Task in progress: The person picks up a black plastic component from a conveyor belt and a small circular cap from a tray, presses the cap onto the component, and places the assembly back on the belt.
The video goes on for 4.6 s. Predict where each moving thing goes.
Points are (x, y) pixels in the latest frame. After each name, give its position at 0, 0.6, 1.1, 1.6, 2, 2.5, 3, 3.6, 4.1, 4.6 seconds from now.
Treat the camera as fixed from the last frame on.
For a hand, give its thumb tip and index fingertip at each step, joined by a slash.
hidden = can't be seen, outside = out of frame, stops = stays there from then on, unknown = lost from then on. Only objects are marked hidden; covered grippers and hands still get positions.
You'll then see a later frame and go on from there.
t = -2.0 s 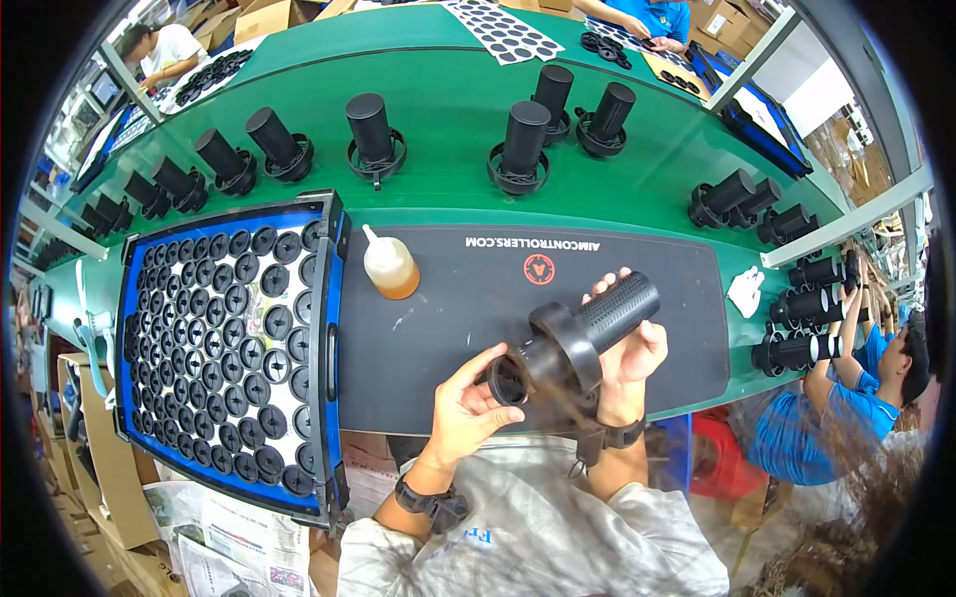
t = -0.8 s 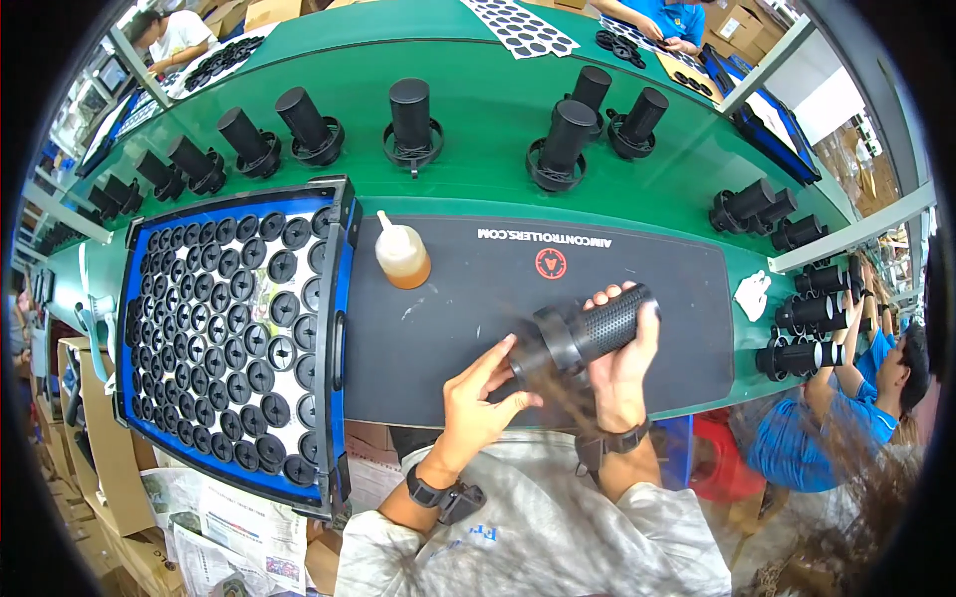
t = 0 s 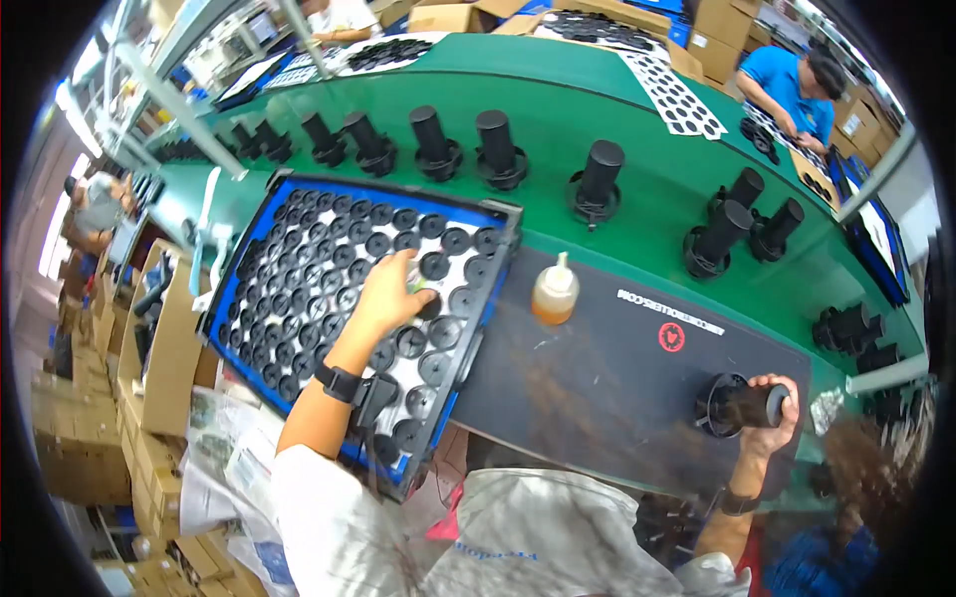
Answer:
black cylindrical component with ring: (742, 406) (813, 298) (855, 327) stops
black cylindrical component with ring: (775, 231) (775, 231) (798, 248) (723, 419) (697, 416) (699, 426) (706, 422) (774, 373) (826, 305) (826, 305)
black cylindrical component with ring: (717, 239) (717, 239) (717, 239) (717, 239) (717, 239) (717, 239) (717, 239) (717, 239) (717, 239) (790, 298)
small round black cap: (433, 266) (421, 267) (518, 335) (658, 432) (641, 436) (635, 438) hidden hidden hidden hidden
small round black cap: (427, 304) (427, 304) (427, 304) (427, 304) (427, 304) (427, 304) (427, 304) (427, 304) (385, 287) (568, 383)
left hand: (426, 293)/(413, 256) (404, 287)/(394, 252) (448, 465)/(447, 406) (636, 457)/(647, 400) (632, 463)/(637, 412) (628, 456)/(633, 412) (575, 454)/(592, 441) (398, 326)/(406, 280) (373, 307)/(367, 263) (517, 383)/(536, 360)
right hand: (793, 400)/(776, 380) (840, 287)/(837, 281) (795, 230)/(821, 223) (791, 406)/(780, 377) (764, 394)/(745, 376) (774, 422)/(765, 380) (766, 442)/(763, 382) (819, 372)/(811, 348) (843, 291)/(852, 286) (785, 281)/(819, 267)

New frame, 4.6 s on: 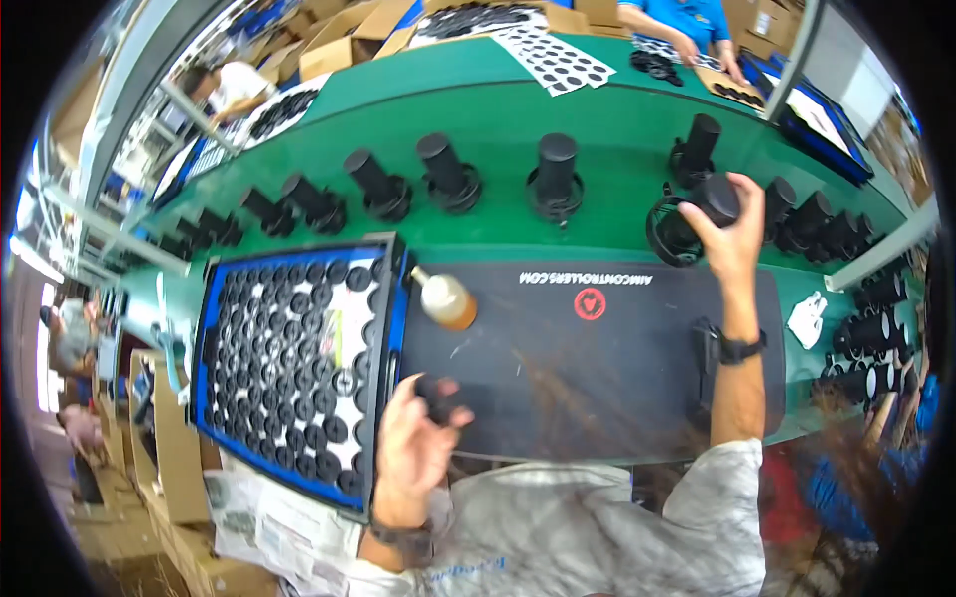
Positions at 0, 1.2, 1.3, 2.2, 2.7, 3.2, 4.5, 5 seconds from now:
black cylindrical component with ring: (692, 221) (590, 389) (642, 380) (738, 211) (793, 219) stops
black cylindrical component with ring: (695, 149) (695, 149) (695, 149) (695, 149) (720, 155) (674, 329) (633, 376) (719, 207)
small round black cap: (436, 397) (517, 422) hidden hidden hidden hidden hidden hidden
small round black cap: hidden hidden hidden (349, 382) (267, 403) (506, 404) hidden hidden
left hand: (401, 407)/(424, 379) (539, 457)/(515, 391) (490, 496)/(475, 429) (357, 394)/(342, 350) (276, 417)/(256, 385) (488, 417)/(500, 366) (505, 461)/(501, 410) (338, 487)/(313, 445)
right hand: (685, 203)/(724, 171) (696, 356)/(673, 311) (743, 364)/(716, 319) (765, 190)/(766, 180) (711, 136)/(733, 117) (753, 307)/(748, 246) (721, 371)/(700, 324) (757, 192)/(755, 180)

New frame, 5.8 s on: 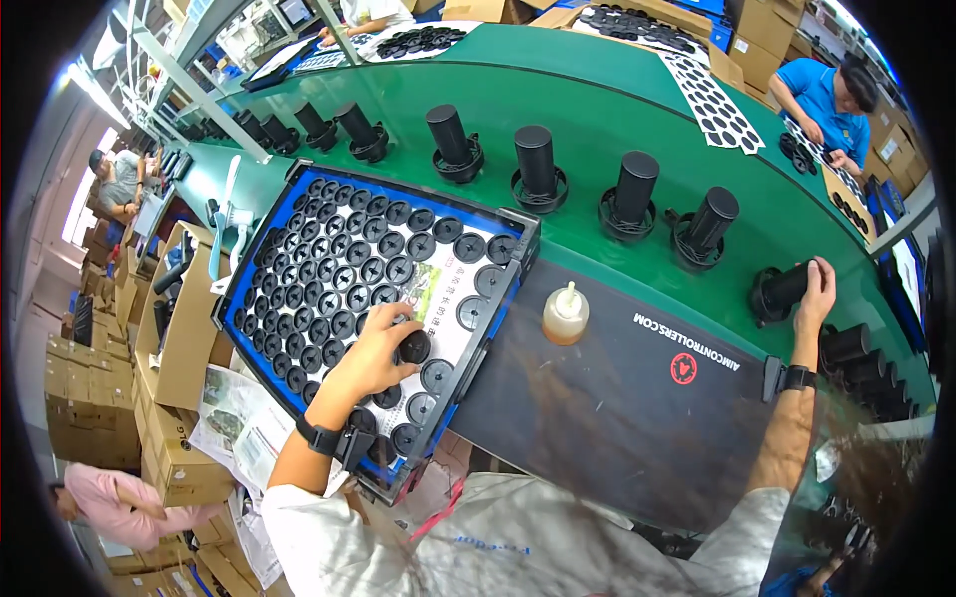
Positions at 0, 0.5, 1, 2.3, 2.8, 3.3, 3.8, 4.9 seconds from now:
black cylindrical component with ring: (780, 291) (688, 493) (683, 487) (723, 445) (826, 321) (845, 346) stops
black cylindrical component with ring: (704, 228) (704, 228) (704, 228) (704, 228) (704, 228) (790, 262) (766, 486) (675, 463)
small round black cap: (414, 348) (590, 491) (608, 490) hidden hidden hidden hidden hidden
small round black cap: hidden hidden hidden hidden hidden hidden (567, 461) (602, 456)
left hand: (415, 370)/(425, 327) (583, 515)/(601, 454) (600, 514)/(620, 455) (451, 446)/(452, 410) (475, 346)/(497, 314) (539, 355)/(551, 306) (563, 487)/(567, 423) (602, 476)/(601, 440)
right hand: (812, 264)/(813, 253) (790, 466)/(785, 446) (764, 458)/(763, 438) (780, 443)/(770, 415) (848, 302)/(847, 296) (748, 248)/(769, 228) (808, 422)/(818, 366) (753, 436)/(739, 414)

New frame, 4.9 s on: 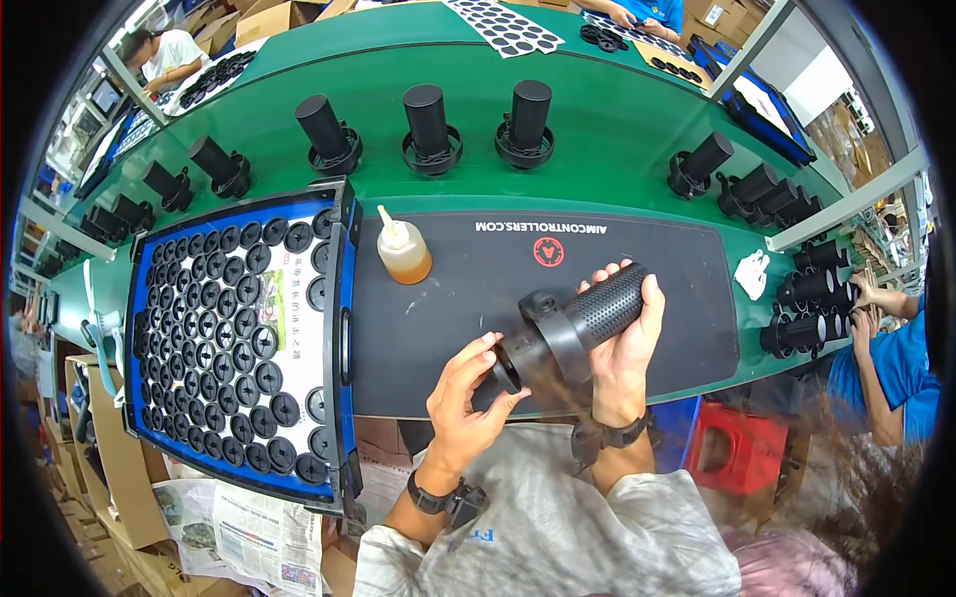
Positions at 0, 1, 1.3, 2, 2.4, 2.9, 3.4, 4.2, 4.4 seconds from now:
black cylindrical component with ring: (572, 328) (595, 315) (617, 306) (677, 146) (753, 188) stops
black cylindrical component with ring: (526, 124) (526, 124) (526, 124) (526, 124) (526, 124) (637, 170) (574, 321) (562, 341) (597, 395)
small round black cap: (506, 367) (532, 339) hidden hidden hidden hidden hidden hidden hidden
small round black cap: hidden hidden hidden (310, 409) (278, 417) (464, 382) (508, 374) (501, 381) (489, 363)
left hand: (521, 388)/(493, 351) (547, 379)/(528, 338) (471, 503)/(451, 445) (321, 430)/(320, 394) (309, 443)/(277, 397) (485, 417)/(437, 335) (518, 402)/(500, 341) (496, 387)/(512, 367) (492, 385)/(512, 390)
right hand: (653, 276)/(627, 264) (675, 267)/(653, 263) (662, 297)/(644, 267) (705, 136)/(700, 123) (636, 114)/(650, 83) (668, 154)/(695, 118) (663, 259)/(623, 226) (673, 264)/(638, 242) (679, 284)/(644, 284)

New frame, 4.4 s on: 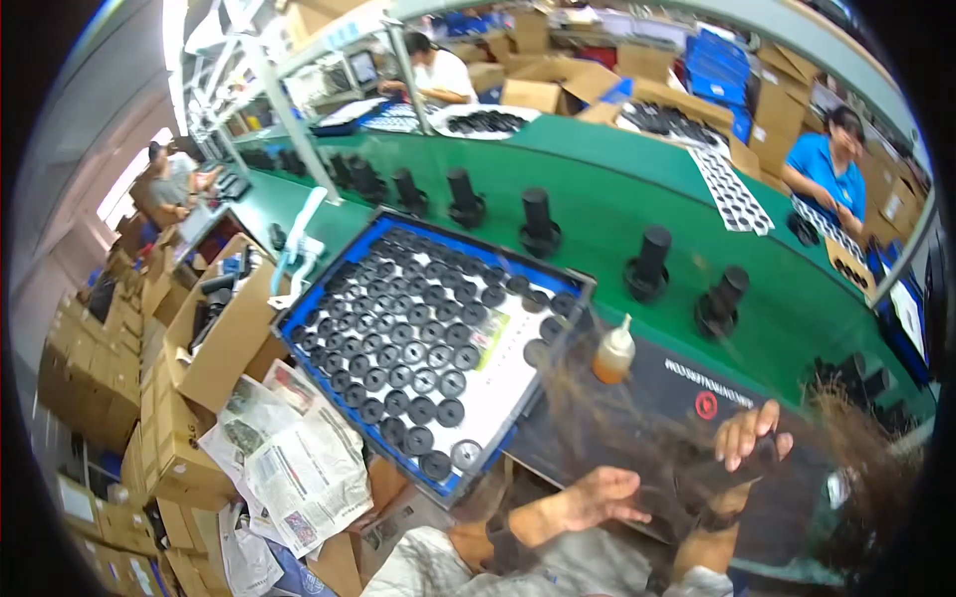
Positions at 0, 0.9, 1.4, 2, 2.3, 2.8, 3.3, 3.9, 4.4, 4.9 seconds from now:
black cylindrical component with ring: (720, 469) (739, 447) (742, 464) (725, 461) (719, 463) (719, 468) (713, 468) (771, 376) (815, 356) (830, 366)
black cylindrical component with ring: (721, 303) (721, 303) (721, 303) (721, 303) (721, 303) (721, 303) (721, 303) (721, 303) (721, 303) (784, 317)
small round black cap: (629, 457) (617, 408) (596, 400) (651, 475) (652, 479) (651, 482) (644, 484) hidden hidden hidden
small round black cap: hidden (458, 411) (458, 411) (458, 411) (458, 411) (458, 411) (458, 411) (458, 411) (437, 417) (413, 417)
left hand: (625, 472)/(635, 484) (584, 465)/(577, 436) (601, 428)/(600, 379) (644, 505)/(657, 448) (651, 506)/(661, 452) (653, 498)/(659, 457) (643, 472)/(655, 470) (529, 555)/(567, 519) (440, 433)/(422, 405) (419, 431)/(404, 409)
right hand: (782, 436)/(762, 429) (799, 446)/(788, 427) (785, 462)/(785, 447) (771, 441)/(776, 434) (774, 441)/(777, 436) (781, 446)/(781, 446) (781, 449)/(768, 447) (814, 381)/(798, 371) (851, 337)/(858, 327) (792, 310)/(789, 304)

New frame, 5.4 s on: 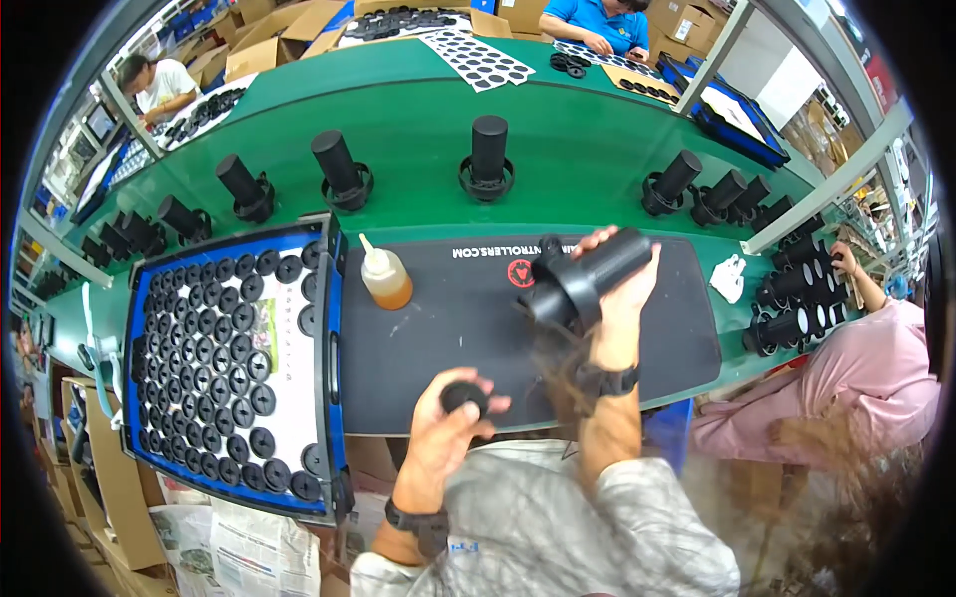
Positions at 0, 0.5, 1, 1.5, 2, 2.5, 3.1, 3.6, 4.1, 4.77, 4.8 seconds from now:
black cylindrical component with ring: (586, 278) (570, 316) (549, 334) (570, 339) (567, 313) (641, 178) (658, 183) stops
black cylindrical component with ring: (487, 157) (487, 157) (487, 157) (487, 157) (487, 157) (487, 157) (552, 170) (511, 323) (527, 333) stops
small round black cap: (463, 400) (482, 378) (488, 380) hidden hidden hidden hidden hidden hidden hidden hidden
small round black cap: (309, 319) (309, 319) (309, 319) (309, 319) (309, 319) (268, 359) (403, 405) (464, 371) (484, 380) (491, 382) (491, 383)
left hand: (467, 410)/(470, 384) (473, 401)/(473, 346) (510, 408)/(478, 348) (460, 474)/(443, 407) (316, 352)/(307, 311) (291, 391)/(259, 346) (422, 432)/(386, 360) (488, 404)/(455, 343) (505, 409)/(476, 348) (507, 405)/(489, 350) (506, 405)/(488, 350)
right hand: (660, 241)/(617, 228) (664, 277)/(621, 269) (639, 289)/(604, 274) (692, 298)/(651, 287) (647, 273)/(607, 267) (676, 160)/(668, 156) (580, 144)/(570, 135) (628, 281)/(607, 266) (618, 279)/(616, 272) (634, 281)/(622, 274) (635, 282)/(622, 273)

